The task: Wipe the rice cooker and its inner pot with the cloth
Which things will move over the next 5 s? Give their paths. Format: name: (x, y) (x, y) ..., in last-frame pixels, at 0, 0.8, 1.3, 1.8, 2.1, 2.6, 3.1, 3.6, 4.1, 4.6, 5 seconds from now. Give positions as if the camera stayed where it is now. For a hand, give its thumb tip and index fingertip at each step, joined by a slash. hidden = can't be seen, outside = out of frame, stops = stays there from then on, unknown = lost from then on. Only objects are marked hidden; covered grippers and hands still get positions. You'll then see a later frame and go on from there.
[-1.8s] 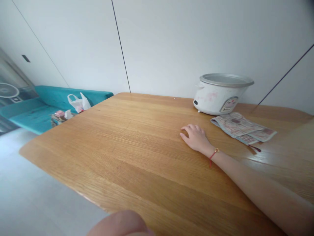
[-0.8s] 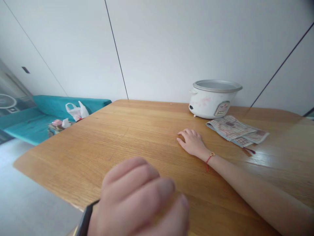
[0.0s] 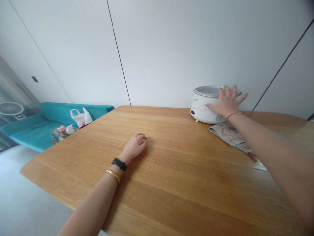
white rice cooker: (211, 108) (183, 116) (136, 118) (129, 118) (122, 116) (121, 116) (121, 116) (120, 116) stops
metal inner pot: (214, 91) (186, 96) (133, 101) (127, 101) (119, 100) (118, 101) (118, 101) (117, 100) stops
patterned cloth: (233, 136) (233, 136) (233, 136) (233, 136) (243, 136) (155, 141) (116, 145) (117, 143) (121, 143) (110, 142) (111, 143)
left hand: (145, 140)/(147, 141) (148, 139)/(149, 139) (137, 132)/(115, 120) (137, 121)/(133, 102) (127, 117)/(122, 102) (154, 140)/(149, 130) (131, 133)/(123, 123) (128, 115)/(117, 102) (133, 126)/(126, 115) (129, 137)/(127, 137) (150, 144)/(153, 140)
right hand: (205, 103)/(217, 93) (175, 107)/(178, 106) (117, 110)/(113, 103) (165, 130)/(165, 120) (211, 126)/(218, 126) (162, 144)/(162, 130) (180, 136)/(181, 130) (179, 138)/(181, 133) (180, 136)/(182, 134) (193, 133)/(193, 132) (193, 133)/(193, 132)

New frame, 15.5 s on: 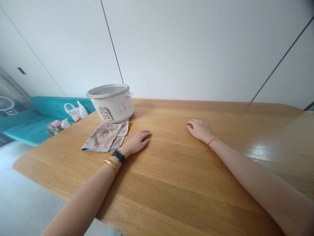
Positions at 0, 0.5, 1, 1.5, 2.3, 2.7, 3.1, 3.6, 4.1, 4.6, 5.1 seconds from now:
left hand: (149, 140)/(151, 134) (149, 140)/(151, 135) (149, 140)/(152, 134) (149, 140)/(151, 134) (149, 140)/(152, 134) (149, 140)/(151, 134) (149, 140)/(151, 134) (149, 139)/(152, 135) (149, 140)/(152, 135) (149, 139)/(152, 134) (129, 117)/(123, 103)

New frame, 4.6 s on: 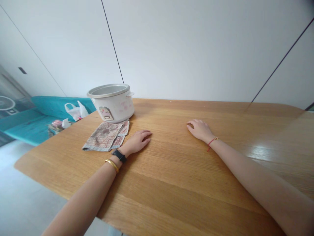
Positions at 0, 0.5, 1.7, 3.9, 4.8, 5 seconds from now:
white rice cooker: (112, 107) (112, 107) (168, 104) (169, 90) stops
metal inner pot: (108, 90) (108, 90) (166, 86) hidden (155, 108) (139, 100)
patterned cloth: (106, 136) (106, 136) (106, 136) (179, 133) (185, 140) (183, 137)
left hand: (149, 139)/(152, 134) (130, 117)/(124, 103) (172, 100)/(164, 95) unknown
right hand: (188, 126)/(187, 125) (189, 126)/(187, 126) (187, 125)/(186, 125) (167, 135)/(170, 127) (182, 108)/(180, 109) (167, 133)/(170, 119)

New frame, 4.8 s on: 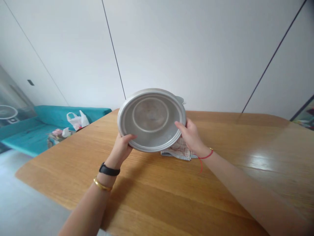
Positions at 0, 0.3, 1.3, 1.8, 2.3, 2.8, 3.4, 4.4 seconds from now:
metal inner pot: (152, 119) (138, 112) (156, 125) (166, 132) (159, 131) (158, 132) (162, 134) (161, 129)
patterned cloth: (180, 148) (178, 145) (176, 132) (158, 153) (158, 119) (149, 145) (156, 105) (199, 132)
left hand: (135, 133)/(130, 119) (125, 132)/(117, 121) unknown
right hand: (175, 119)/(174, 119) (164, 141)/(167, 128) (166, 141)/(165, 135) (147, 143)/(142, 140) (157, 126)/(153, 123) (151, 146)/(140, 147) (159, 116)/(151, 107) (187, 127)/(191, 121)

